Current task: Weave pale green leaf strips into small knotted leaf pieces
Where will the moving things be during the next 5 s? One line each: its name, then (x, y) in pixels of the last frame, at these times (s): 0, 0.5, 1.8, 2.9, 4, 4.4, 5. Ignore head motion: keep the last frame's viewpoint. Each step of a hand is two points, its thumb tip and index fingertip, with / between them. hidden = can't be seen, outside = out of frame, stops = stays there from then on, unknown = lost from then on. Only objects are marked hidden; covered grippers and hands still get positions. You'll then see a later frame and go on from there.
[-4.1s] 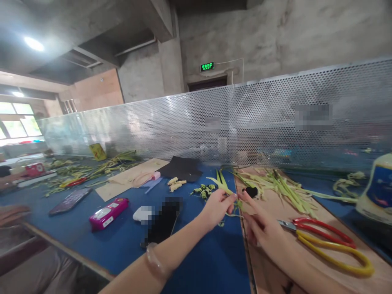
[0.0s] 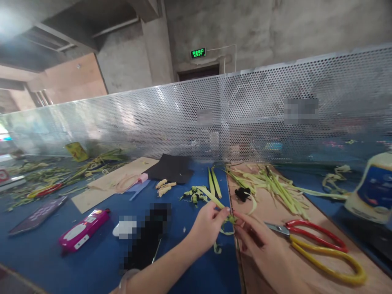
left hand: (230, 207)/(226, 214) (232, 209)/(230, 215) (237, 229)/(236, 222) (229, 212)/(234, 221) (228, 212)/(224, 233) (235, 225)/(233, 230) (238, 228)/(232, 225)
right hand: (239, 225)/(232, 216) (238, 227)/(232, 215) (242, 233)/(235, 217) (236, 227)/(230, 214) (238, 224)/(236, 204) (243, 221)/(242, 200) (244, 223)/(241, 205)

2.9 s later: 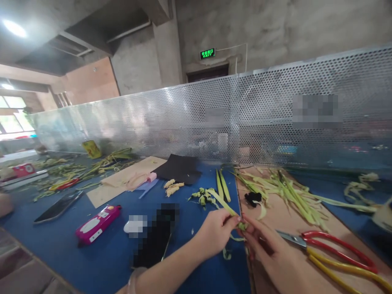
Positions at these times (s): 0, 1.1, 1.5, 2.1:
left hand: (240, 218)/(245, 227) (240, 218)/(235, 239) (247, 232)/(245, 237) (251, 235)/(244, 232)
right hand: (248, 234)/(241, 220) (250, 231)/(247, 210) (256, 228)/(253, 206) (257, 230)/(252, 211)

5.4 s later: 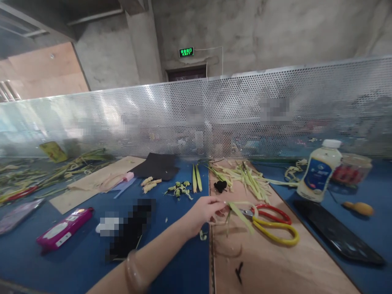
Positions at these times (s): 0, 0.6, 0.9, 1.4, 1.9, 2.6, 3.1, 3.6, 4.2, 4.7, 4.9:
pale green knotted leaf strip: (230, 206) (218, 195) (219, 195) (218, 206) (217, 204) (215, 202) (215, 204) stops
left hand: (228, 204)/(229, 210) (213, 197)/(217, 199) (214, 201)/(218, 203) (217, 208)/(216, 210) (220, 213)/(215, 211) (218, 204)/(213, 207) (219, 204)/(211, 205) (222, 207)/(216, 200) (222, 210)/(224, 205) (223, 211)/(224, 203) (224, 212)/(221, 203)

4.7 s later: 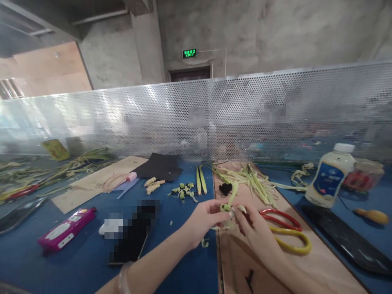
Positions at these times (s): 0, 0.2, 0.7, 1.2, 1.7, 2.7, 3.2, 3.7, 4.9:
pale green knotted leaf strip: (227, 208) (225, 209) (214, 199) (222, 214) (223, 213) (221, 212) (222, 216) (222, 216) (229, 219)
left hand: (233, 216)/(232, 207) (233, 216)/(229, 207) (218, 203)/(215, 197) (224, 222)/(228, 215) (233, 223)/(229, 216) (226, 219)/(223, 207) (228, 222)/(224, 212) (226, 223)/(226, 215) (230, 212)/(232, 214)
right hand: (233, 208)/(232, 213) (231, 209)/(230, 213) (231, 219)/(228, 217) (239, 212)/(234, 211) (239, 211)/(232, 210) (234, 215)/(229, 214) (234, 216)/(229, 218) (229, 214)/(227, 212) (232, 210)/(229, 207)

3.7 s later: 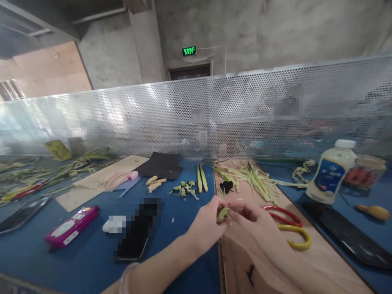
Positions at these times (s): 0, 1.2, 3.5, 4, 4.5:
pale green knotted leaf strip: (223, 213) (229, 215) (222, 203) (230, 204) (224, 206)
left hand: (227, 219)/(227, 212) (231, 209)/(233, 210) (205, 187)/(205, 192) (221, 195)/(220, 199) (225, 197)/(223, 202)

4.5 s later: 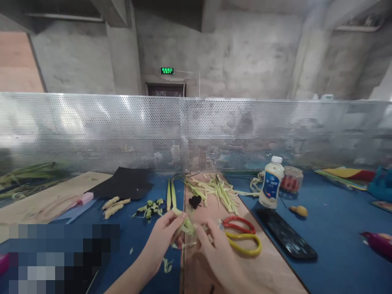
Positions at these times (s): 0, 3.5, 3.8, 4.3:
pale green knotted leaf strip: (186, 225) (175, 245) (176, 245) (178, 255)
left hand: (187, 215)/(186, 220) (149, 252)/(166, 265) (165, 234)/(172, 241) (173, 253)/(173, 242)

